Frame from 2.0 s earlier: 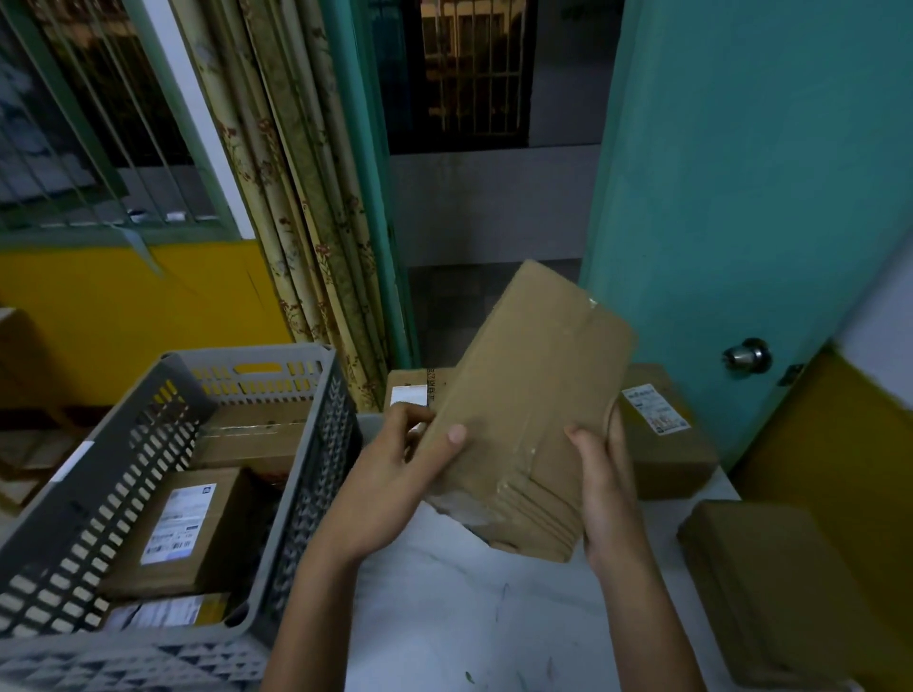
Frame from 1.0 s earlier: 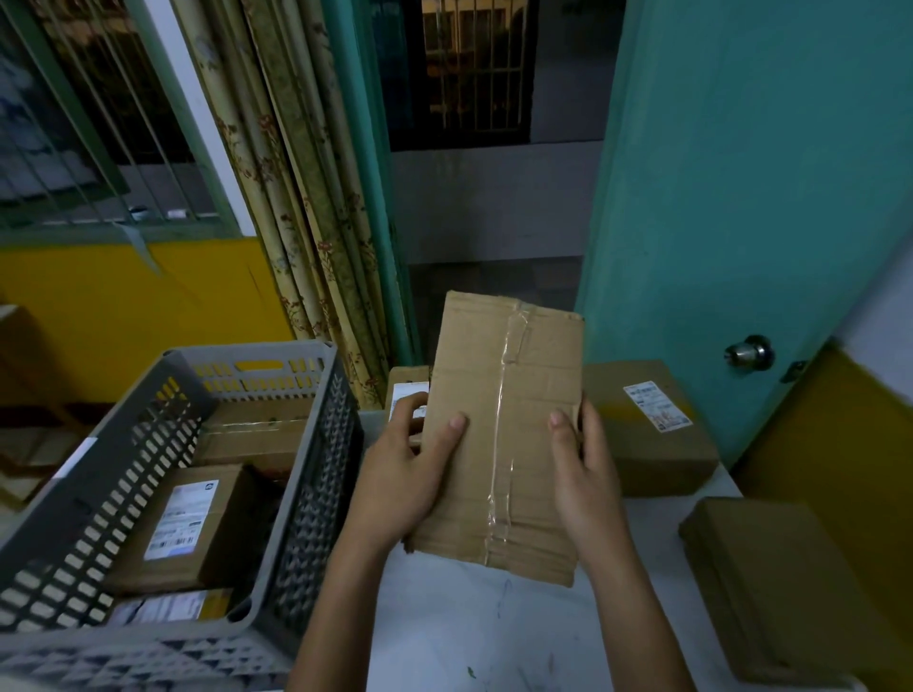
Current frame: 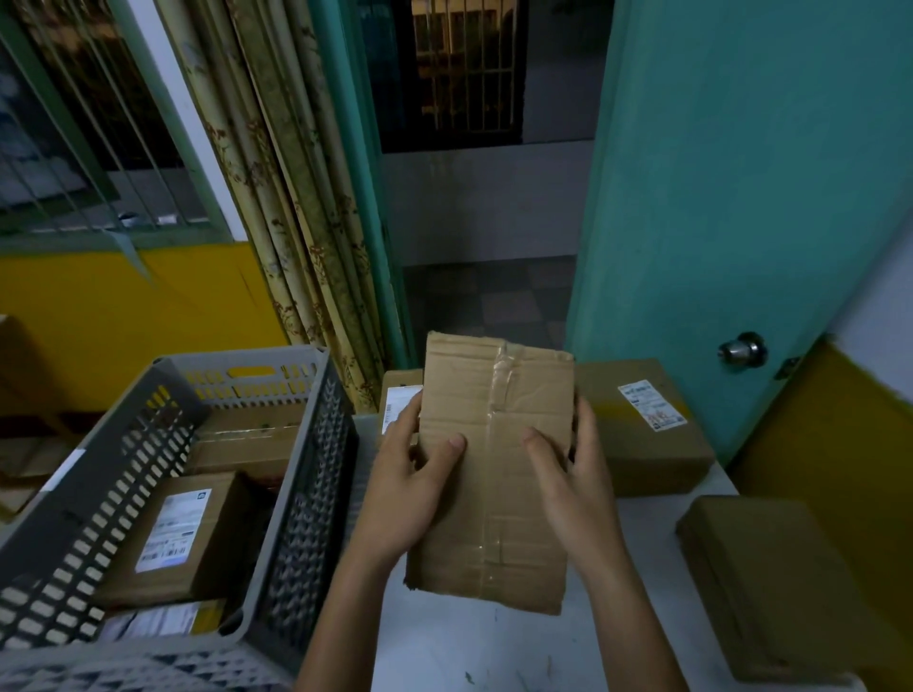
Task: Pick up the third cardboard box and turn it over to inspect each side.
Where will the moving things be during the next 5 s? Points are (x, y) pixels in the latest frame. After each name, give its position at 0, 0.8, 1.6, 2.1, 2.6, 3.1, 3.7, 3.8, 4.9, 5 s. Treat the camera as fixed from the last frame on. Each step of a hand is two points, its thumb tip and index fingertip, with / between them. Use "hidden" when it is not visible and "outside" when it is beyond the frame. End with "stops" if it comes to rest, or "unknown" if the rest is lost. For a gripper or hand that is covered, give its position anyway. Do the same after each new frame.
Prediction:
taped cardboard box with torn label: (492, 471) (465, 470) (483, 446) (469, 428) (447, 416) (459, 413) (478, 398) (485, 398) stops
left hand: (459, 429)/(439, 387) (438, 425)/(410, 385) (420, 410)/(392, 379) (423, 433)/(382, 384) (397, 421)/(381, 391) (389, 426)/(389, 395) (444, 416)/(408, 366) (485, 434)/(443, 365) (459, 452)/(427, 377) (455, 459)/(421, 377)
right hand: (519, 423)/(556, 383) (550, 411)/(543, 381) (540, 430)/(552, 418) (538, 430)/(555, 392) (544, 436)/(540, 389) (573, 420)/(569, 387) (546, 416)/(567, 401) (522, 420)/(569, 399) (556, 414)/(550, 402) (543, 416)/(544, 392)

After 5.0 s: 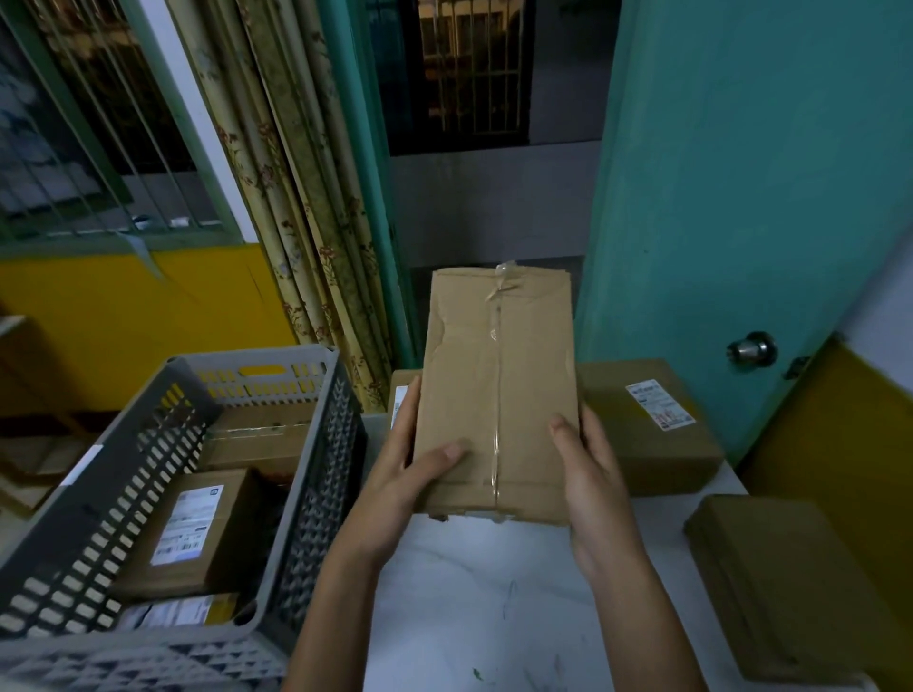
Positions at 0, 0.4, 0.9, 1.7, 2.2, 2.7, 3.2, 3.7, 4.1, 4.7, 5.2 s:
taped cardboard box with torn label: (498, 395) (490, 411) (491, 458) (490, 425) (484, 423) (470, 469) (479, 523) (469, 458) (488, 440) (518, 514) (502, 531)
left hand: (465, 453)/(431, 373) (464, 426)/(430, 377) (466, 421)/(424, 387) (454, 414)/(420, 375) (461, 408)/(394, 373) (511, 435)/(470, 357) (501, 430)/(487, 425) (404, 387)/(406, 387) (422, 388)/(416, 396) (487, 428)/(474, 407) (453, 436)/(457, 441)
right hand: (551, 412)/(552, 388) (537, 427)/(553, 395) (551, 417)/(551, 413) (549, 407)/(553, 391) (547, 419)/(545, 389) (534, 430)/(524, 401) (530, 449)/(507, 438) (536, 445)/(524, 392) (531, 446)/(535, 393) (569, 424)/(559, 447) (553, 439)/(539, 437)

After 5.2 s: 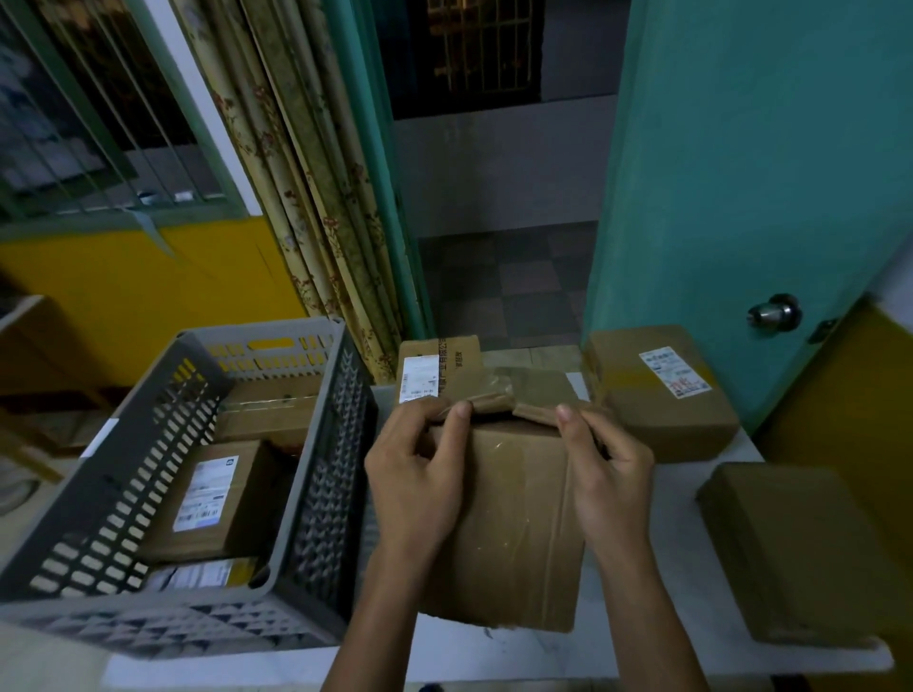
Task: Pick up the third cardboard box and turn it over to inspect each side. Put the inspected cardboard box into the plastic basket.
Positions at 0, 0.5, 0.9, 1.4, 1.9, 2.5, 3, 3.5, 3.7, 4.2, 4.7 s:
taped cardboard box with torn label: (505, 499) (457, 497) (362, 495) (207, 447) (209, 412) (159, 393) (210, 450) (228, 469) (196, 464) (217, 471) (231, 471)
left hand: (455, 404)/(459, 410) (411, 420)/(424, 378) (297, 437)/(321, 424) (147, 460)/(180, 452) (90, 463)/(145, 436) (55, 365)/(104, 357) (175, 437)/(186, 424) (204, 456)/(203, 443) (159, 440)/(191, 435) (191, 449)/(191, 433) (214, 453)/(220, 426)
right hand: (558, 407)/(544, 405) (575, 397)/(545, 414) (476, 408)/(446, 422) (92, 457)/(125, 432) (244, 406)/(311, 386) (206, 379)/(250, 347) (232, 435)/(268, 388) (196, 462)/(260, 437) (157, 452)/(250, 424) (227, 427)/(259, 414) (223, 445)/(268, 416)

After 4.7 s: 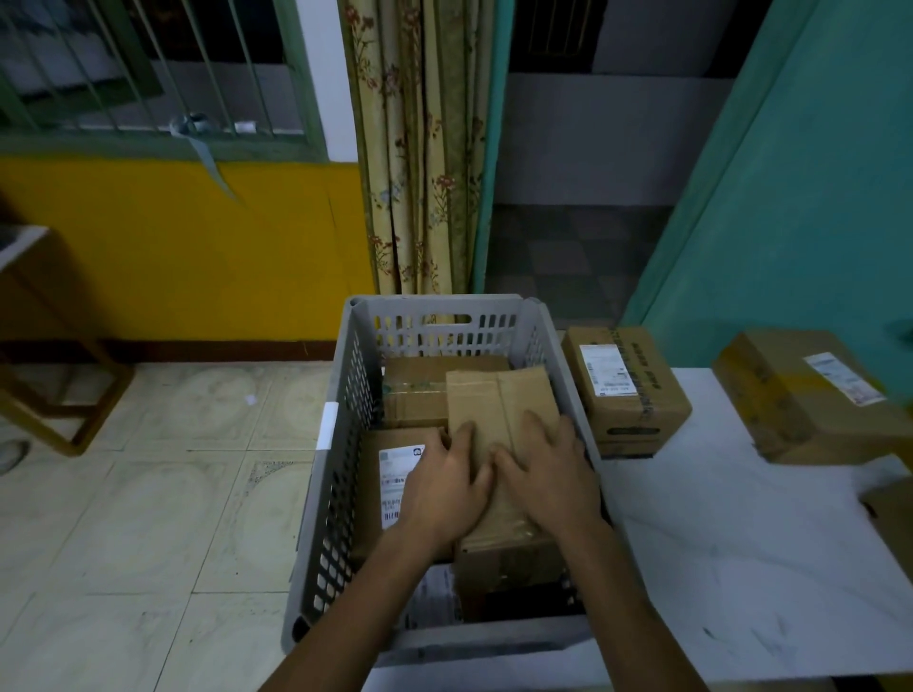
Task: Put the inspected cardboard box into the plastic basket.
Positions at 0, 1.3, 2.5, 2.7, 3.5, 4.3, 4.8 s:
taped cardboard box with torn label: (506, 474) (510, 461) (511, 464) (516, 470) (521, 425) (502, 422) (511, 465)
left hand: (491, 453)/(470, 420) (503, 455)/(485, 424) (548, 511)/(519, 432) (534, 499)/(486, 430) (505, 459)/(495, 385) (501, 453)/(451, 405) (501, 465)/(472, 433)
right hand: (500, 444)/(527, 411) (511, 445)/(524, 437) (553, 443)/(580, 414) (536, 456)/(561, 419) (555, 400)/(578, 383) (544, 452)/(554, 400) (515, 447)/(550, 418)

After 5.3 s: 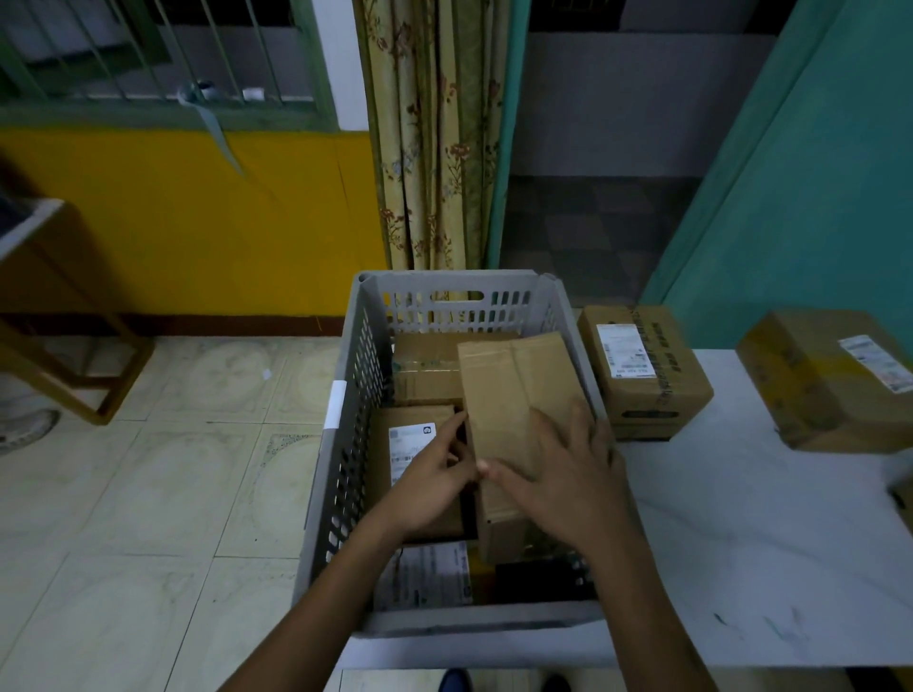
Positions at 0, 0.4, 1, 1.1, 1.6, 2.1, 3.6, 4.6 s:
taped cardboard box with torn label: (525, 439) (536, 438) (535, 437) (534, 434) (540, 411) (445, 407) (420, 361) (446, 366)
left hand: (485, 460)/(475, 410) (466, 502)/(474, 509) (467, 589)/(446, 579) (468, 592)/(454, 565) (475, 429)/(471, 426) (410, 415)/(395, 370) (456, 406)/(415, 351) (583, 223)/(546, 169)
right hand: (483, 459)/(533, 404) (477, 472)/(526, 403) (488, 449)/(527, 413) (489, 451)/(527, 424) (508, 449)/(549, 420) (466, 433)/(492, 396) (460, 385)/(479, 359) (612, 234)/(638, 211)

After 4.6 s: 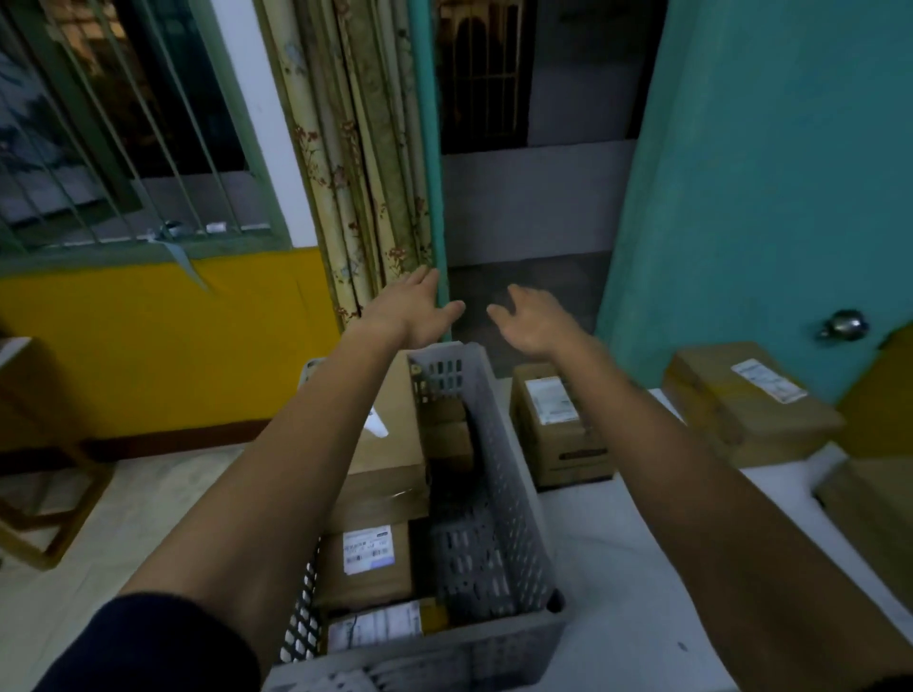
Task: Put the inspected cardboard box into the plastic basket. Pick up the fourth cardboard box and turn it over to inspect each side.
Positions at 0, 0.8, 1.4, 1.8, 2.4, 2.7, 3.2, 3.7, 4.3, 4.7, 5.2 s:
plain brown cardboard box: (873, 517) (873, 517) (873, 517) (873, 517) (873, 517) (880, 553) (890, 546) (888, 455) (840, 352) (769, 358) (714, 385)
left hand: (463, 298)/(434, 263) (881, 321)/(827, 273) outside outside outside/(876, 432) outside/(855, 456) outside/(874, 443) outside/(873, 357) outside/(902, 295) outside/(835, 290) (826, 367)/(736, 323)
right hand: (490, 303)/(513, 284) outside outside outside outside outside outside outside outside outside outside/(903, 337)

